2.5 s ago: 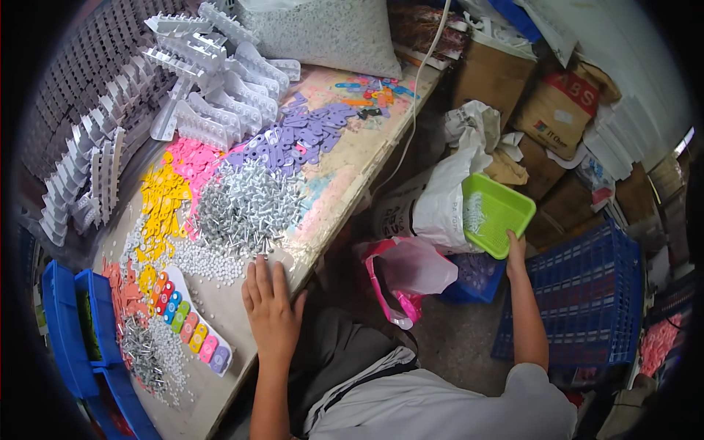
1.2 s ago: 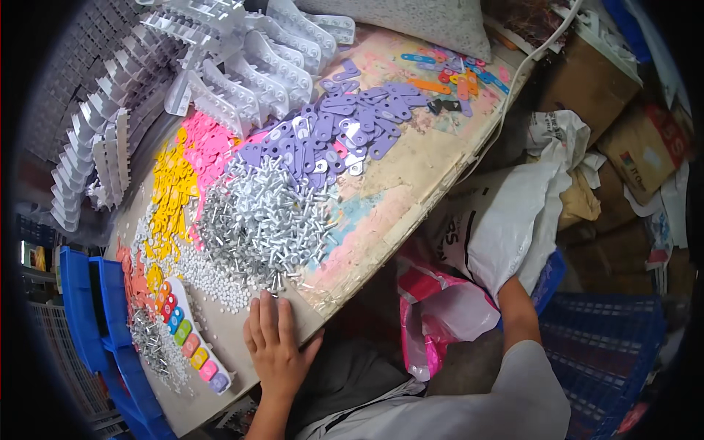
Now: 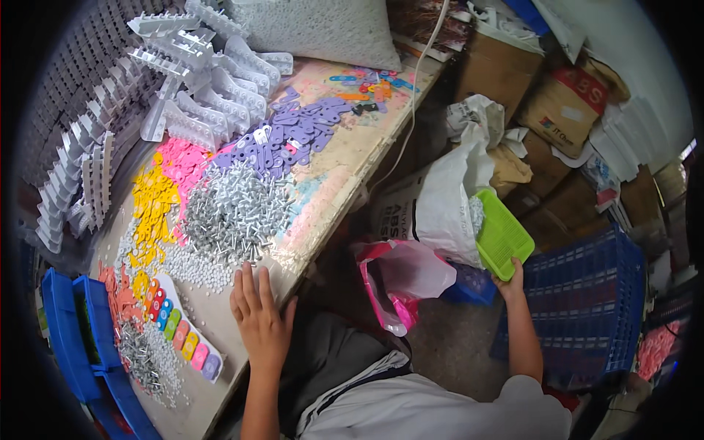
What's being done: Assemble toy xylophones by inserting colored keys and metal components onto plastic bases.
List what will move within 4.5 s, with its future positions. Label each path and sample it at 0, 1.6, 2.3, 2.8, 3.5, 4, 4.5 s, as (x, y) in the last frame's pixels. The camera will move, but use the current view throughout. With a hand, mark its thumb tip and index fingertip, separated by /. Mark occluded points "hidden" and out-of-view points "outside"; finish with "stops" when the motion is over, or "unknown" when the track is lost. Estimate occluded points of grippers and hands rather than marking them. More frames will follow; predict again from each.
green plastic basket: (500, 234) (463, 147) (111, 311) (110, 371) (105, 393) (92, 359) (505, 130)
batch of white plastic pins: (476, 214) (439, 123) (120, 331) (121, 385) (140, 417) (153, 391) (157, 400)
left hand: (289, 303)/(261, 270) (220, 389)/(206, 390) (151, 414)/(148, 406) (151, 414)/(148, 403) (149, 408)/(148, 400) (152, 405)/(148, 403) (162, 433)/(147, 424)
right hand: (513, 256)/(504, 254) (521, 186)/(493, 171) (116, 296)/(113, 267) (116, 373)/(92, 337) (123, 404)/(85, 361) (130, 370)/(92, 339) (511, 199)/(501, 178)

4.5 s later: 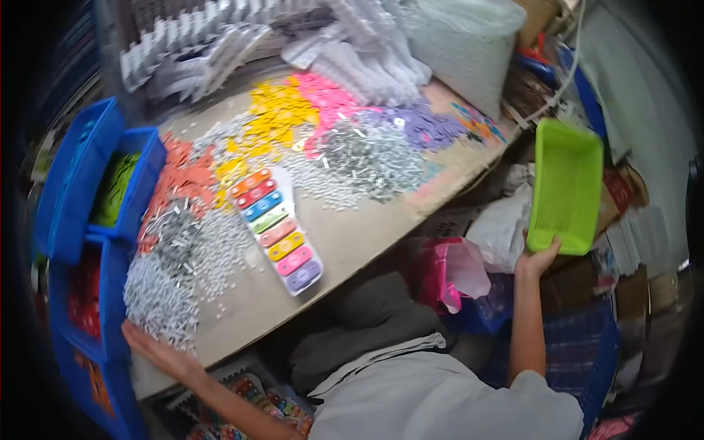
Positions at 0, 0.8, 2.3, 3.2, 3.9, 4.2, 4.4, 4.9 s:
green plastic basket: (565, 187) (523, 240) hidden hidden hidden hidden hidden hidden
left hand: (133, 344)/(124, 325) (137, 341)/(123, 334) (211, 300)/(204, 298) (201, 297)/(200, 295) (235, 275)/(233, 269) (238, 257)/(239, 253) (245, 242)/(249, 239) (262, 233)/(265, 231)
right hand: (557, 233)/(552, 220) (536, 253)/(538, 256) (360, 228)/(363, 230) (402, 174)/(402, 169) (393, 179)/(393, 173) (403, 172)/(407, 176) (395, 170)/(397, 173) (304, 205)/(301, 200)

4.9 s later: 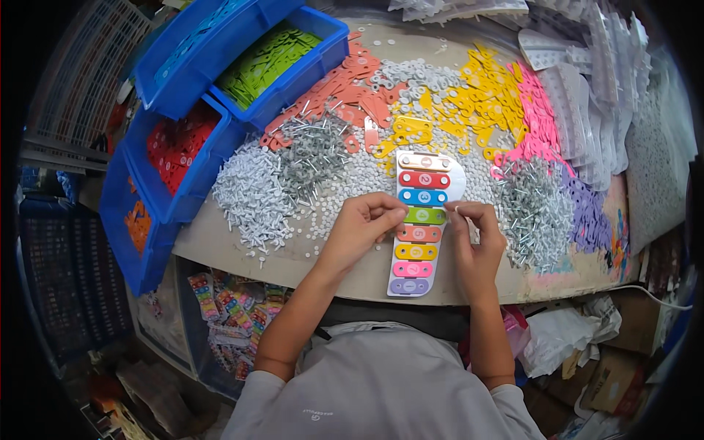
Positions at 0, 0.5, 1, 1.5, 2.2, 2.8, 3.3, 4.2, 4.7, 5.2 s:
left hand: (402, 212)/(406, 209) (405, 212)/(399, 202) (420, 211)/(407, 205) (418, 208)/(407, 201) (316, 206)/(309, 206) (415, 286)/(415, 276) (387, 238)/(394, 235) (396, 232)/(400, 228) (387, 232)/(391, 228) (397, 229)/(402, 226)
right hand: (457, 217)/(459, 212) (444, 222)/(450, 219) (443, 212)/(449, 222) (442, 208)/(441, 214) (462, 226)/(465, 230) (536, 256)/(540, 251) (544, 247)/(547, 246) (551, 245)/(552, 242) (538, 266)/(542, 263) (536, 260)/(541, 261)

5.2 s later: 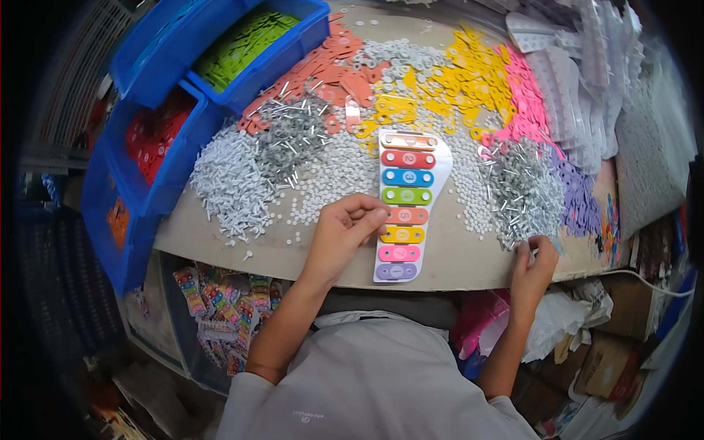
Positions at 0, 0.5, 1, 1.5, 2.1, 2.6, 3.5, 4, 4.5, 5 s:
left hand: (382, 212)/(386, 209) (387, 213)/(380, 197) (397, 212)/(383, 184) (412, 212)/(399, 184) (246, 245)/(241, 243) (258, 246)/(258, 247) (381, 224)/(384, 220) (390, 232)/(392, 230) (395, 234)/(374, 212) (405, 229)/(391, 218)
right hand: (527, 244)/(532, 244) (440, 215)/(445, 214) (431, 213)/(441, 215) (424, 209)/(428, 225) (475, 208)/(467, 220) (530, 250)/(534, 250) (439, 234)/(446, 232) (424, 238)/(431, 237) (421, 232)/(431, 235) (420, 227)/(421, 226)

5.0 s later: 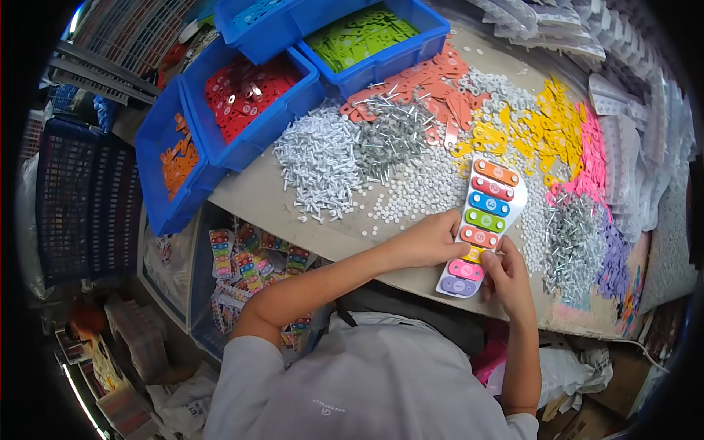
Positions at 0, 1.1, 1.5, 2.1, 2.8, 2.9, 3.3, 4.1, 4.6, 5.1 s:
left hand: (472, 251)/(460, 238) (366, 182)/(366, 177) (364, 182)/(363, 179) (436, 261)/(437, 255) (450, 262)/(450, 258) (450, 262)/(450, 259) (453, 265)/(446, 248) (461, 267)/(461, 244) (436, 256)/(436, 238) (334, 212)/(327, 211)
right hand: (484, 252)/(483, 251) (564, 295)/(565, 296) (563, 305)/(565, 300) (485, 278)/(484, 278) (473, 273)/(481, 273) (472, 273)/(480, 274) (471, 271)/(476, 277) (474, 267)/(470, 266) (481, 265)/(478, 273) (499, 275)/(495, 281)

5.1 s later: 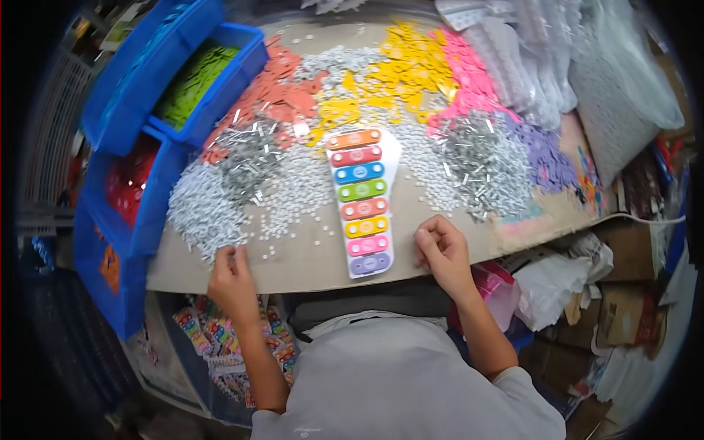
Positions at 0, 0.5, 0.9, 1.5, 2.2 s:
small white pin: hidden (258, 260) (353, 273) (371, 265) hidden
small white pin: hidden hidden (519, 219) (395, 257) hidden
left hand: (240, 249)/(235, 251) (244, 256)/(245, 254) (341, 273)/(343, 266) (367, 266)/(351, 244) (383, 254)/(367, 244)
right hand: (419, 233)/(419, 239) (524, 217)/(527, 218) (514, 225)/(516, 219) (396, 262)/(402, 261) (397, 245)/(400, 241)

